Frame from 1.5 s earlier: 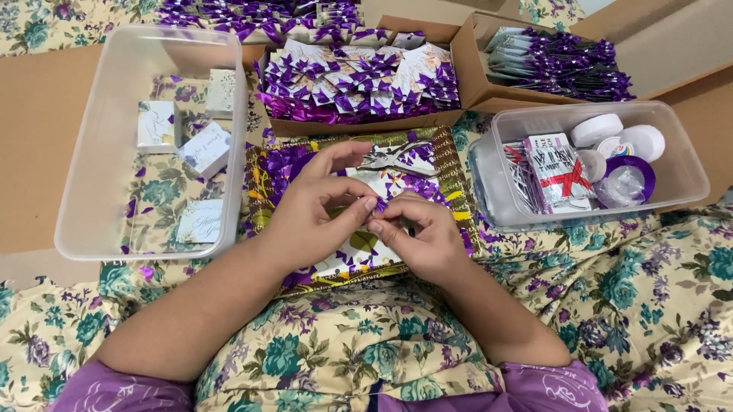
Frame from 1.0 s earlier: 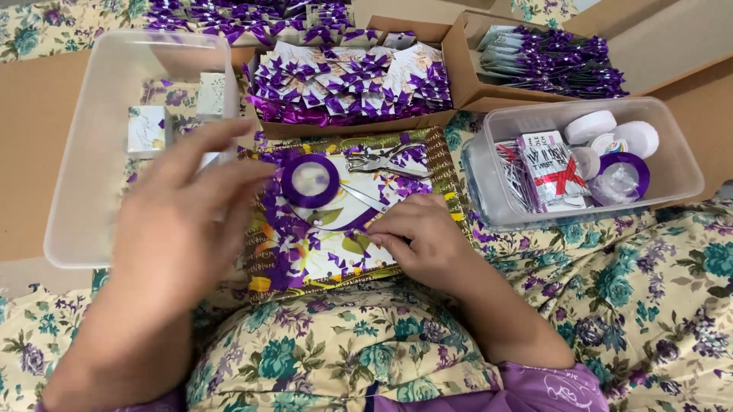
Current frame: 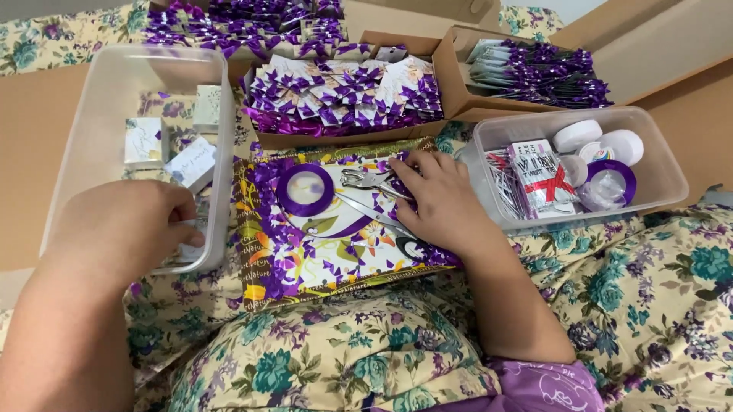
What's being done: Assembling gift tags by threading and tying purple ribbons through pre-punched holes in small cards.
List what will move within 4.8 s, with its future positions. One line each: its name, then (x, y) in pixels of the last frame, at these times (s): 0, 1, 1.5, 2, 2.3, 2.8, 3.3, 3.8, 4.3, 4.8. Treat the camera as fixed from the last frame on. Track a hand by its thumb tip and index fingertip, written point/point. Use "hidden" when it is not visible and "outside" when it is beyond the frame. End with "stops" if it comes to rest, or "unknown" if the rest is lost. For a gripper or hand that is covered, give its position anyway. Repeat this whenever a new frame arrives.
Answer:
metal hole punch: (378, 181) (402, 182) (388, 202) (386, 208) (386, 209) (386, 209) (401, 185) (381, 184) stops
small pale blue gift card: (190, 235) (361, 186) (342, 198) (341, 210) (340, 211) (341, 212) (341, 207) (339, 194) (346, 198) (352, 217)
left hand: (190, 241)/(176, 236) (348, 202)/(359, 188) (342, 201)/(352, 199) (351, 211)/(361, 213) (353, 213)/(361, 212) (350, 214)/(363, 213) (343, 206)/(356, 200) (323, 189)/(357, 182) (344, 200)/(355, 182) (351, 222)/(362, 206)
right hand: (399, 202)/(395, 159) (400, 200)/(395, 174) (391, 214)/(389, 198) (391, 214)/(399, 205) (397, 211)/(400, 206) (395, 211)/(400, 211) (412, 200)/(408, 179) (389, 199)/(393, 170) (357, 250)/(355, 242) (405, 200)/(413, 191)

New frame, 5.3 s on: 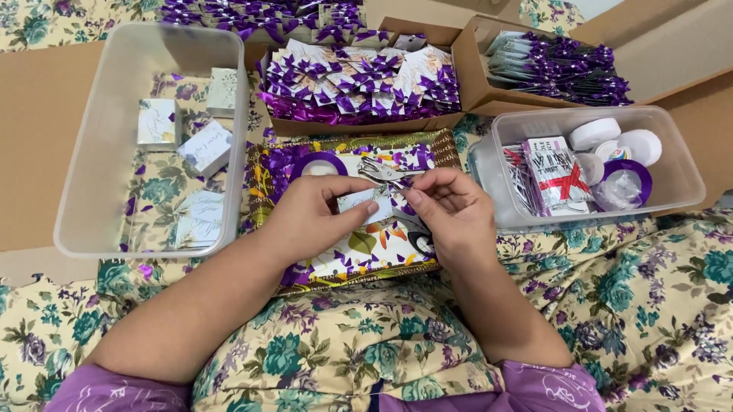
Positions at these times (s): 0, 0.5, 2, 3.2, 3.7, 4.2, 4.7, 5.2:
small pale blue gift card: (365, 206) (368, 207) (366, 215) (369, 223) (371, 221) (373, 224) (372, 231) (372, 231)
small purple bow with twist tie: (401, 191) (400, 189) (388, 209) (382, 203) (383, 202) (387, 206) (388, 212) (389, 213)
left hand: (363, 212)/(374, 194) (367, 213)/(374, 192) (371, 211)/(377, 207) (370, 213)/(375, 206) (370, 211)/(374, 204) (374, 213)/(377, 204) (376, 219)/(377, 212) (374, 221)/(378, 212)
right hand: (405, 192)/(416, 183) (410, 187)/(419, 181) (416, 195)/(384, 189) (387, 208)/(386, 196) (390, 210)/(392, 187) (401, 226)/(387, 208) (390, 218)/(388, 208) (401, 214)/(397, 205)

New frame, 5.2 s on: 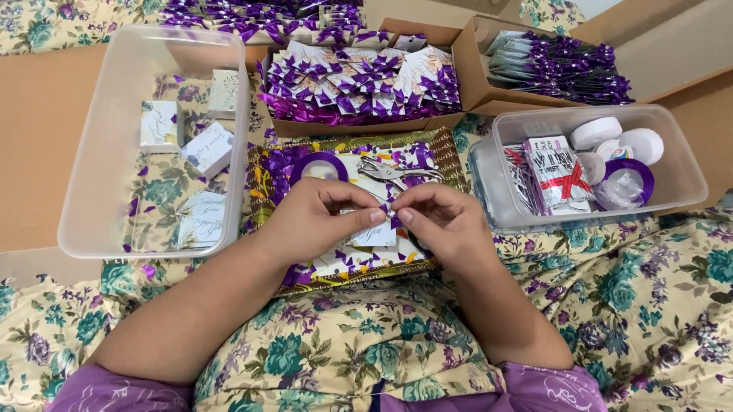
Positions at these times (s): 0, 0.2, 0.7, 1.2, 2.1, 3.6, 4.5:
small pale blue gift card: (373, 231) (373, 230) (373, 222) (373, 233) (372, 228) (367, 217) (359, 210)
left hand: (375, 221)/(380, 212) (375, 222)/(380, 215) (370, 212)/(375, 206) (373, 221)/(379, 215) (372, 220)/(381, 219) (370, 215)/(378, 211) (377, 220)/(381, 193)
right hand: (403, 214)/(399, 205) (400, 216)/(397, 209) (394, 223)/(388, 200) (393, 213)/(392, 209) (394, 211)/(391, 209) stops

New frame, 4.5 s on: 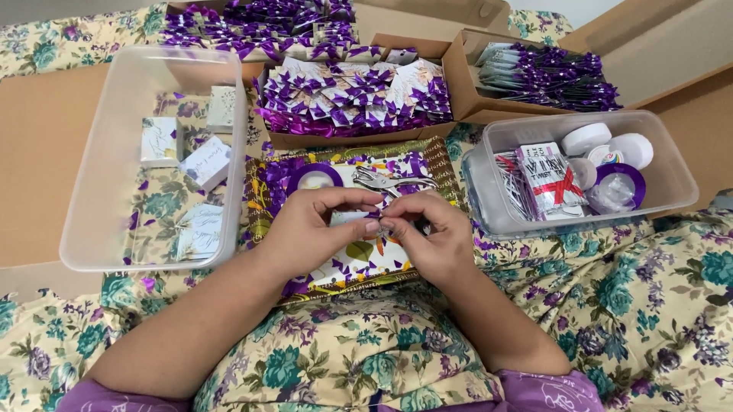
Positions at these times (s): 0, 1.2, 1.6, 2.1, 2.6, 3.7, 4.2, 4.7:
small pale blue gift card: (355, 221) (507, 148) (533, 46) (509, 55) (507, 56) hidden hidden hidden
small purple bow with twist tie: (377, 214) hidden (557, 44) (529, 54) (526, 56) hidden hidden hidden
purple ribbon roll: (315, 183) (315, 183) (315, 183) (315, 183) (315, 183) (315, 183) (330, 195) (324, 192)
short purple ribbon strip: hidden hidden hidden hidden hidden hidden (363, 254) (389, 200)
left hand: (372, 231)/(376, 204) (360, 201)/(361, 159) (355, 198)/(359, 160) (355, 200)/(362, 165) (356, 202)/(363, 166) (343, 172)/(347, 142) (336, 169)/(349, 143) (365, 217)/(378, 211)
right hand: (385, 219)/(388, 213) (513, 153)/(500, 139) (570, 52)/(561, 37) (552, 64)/(539, 53) (544, 65)/(535, 55) (363, 228)/(364, 224) (379, 277)/(369, 266) (406, 190)/(408, 191)

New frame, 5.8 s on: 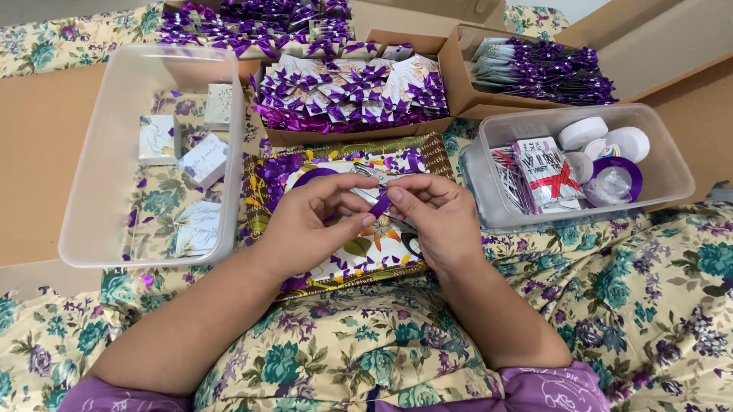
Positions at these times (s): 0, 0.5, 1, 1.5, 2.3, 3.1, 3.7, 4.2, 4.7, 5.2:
black-handled scissors: (405, 225) (405, 225) (405, 225) (405, 225) (405, 223) (417, 214) (405, 232) (404, 237) (402, 238) (425, 221)
short purple ribbon strip: (381, 205) (384, 206) (382, 207) (383, 207) (363, 177) (345, 162) (368, 183) (377, 196) (381, 201) (341, 145)
left hand: (365, 225)/(373, 182) (365, 218)/(374, 184) (367, 223)/(377, 197) (368, 228)/(381, 210) (353, 208)/(365, 187) (343, 197)/(349, 169) (354, 223)/(370, 194) (361, 230)/(375, 204) (359, 234)/(379, 210) (345, 197)/(350, 151)
right hand: (391, 192)/(394, 182) (396, 188)/(406, 172) (393, 194)/(402, 169) (395, 193)/(398, 171) (413, 241)/(415, 212) (436, 261)/(421, 210) (420, 278)/(406, 225) (418, 280)/(401, 230) (418, 279)/(394, 232) (424, 263)/(416, 221)

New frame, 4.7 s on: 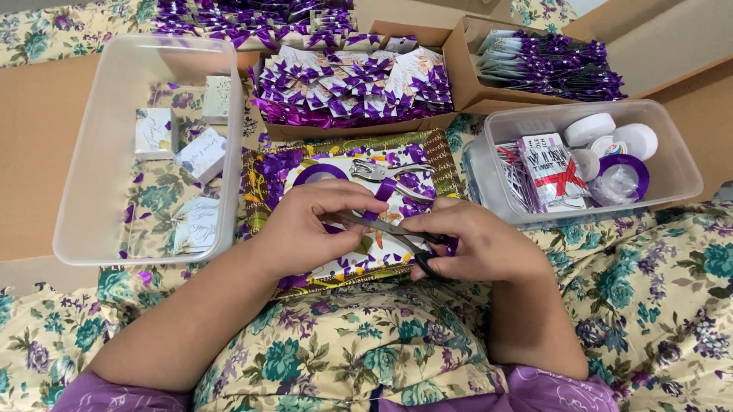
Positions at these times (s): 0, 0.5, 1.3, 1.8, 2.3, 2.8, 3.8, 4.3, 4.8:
black-handled scissors: (403, 233) (427, 216) (399, 182) (416, 173) (419, 169) (412, 210) (383, 211) (386, 210) (395, 194)
short purple ribbon strip: (381, 196) (341, 139) (366, 206) (363, 204) (365, 210) (362, 207) (352, 198) (340, 198) (359, 190)
left hand: (360, 229)/(380, 205) (345, 191)/(350, 145) (361, 202)/(360, 166) (373, 220)/(376, 178) (368, 220)/(375, 206) (366, 214)/(371, 205) (354, 210)/(360, 202) (348, 213)/(357, 205) (354, 201)/(364, 185)
right hand: (419, 274)/(395, 227) (425, 258)/(417, 216) (370, 227)/(384, 197) (381, 213)/(395, 186) (383, 209)/(393, 185) (377, 221)/(389, 201) (381, 245)/(394, 205) (395, 240)/(407, 212) (396, 241)/(406, 201)

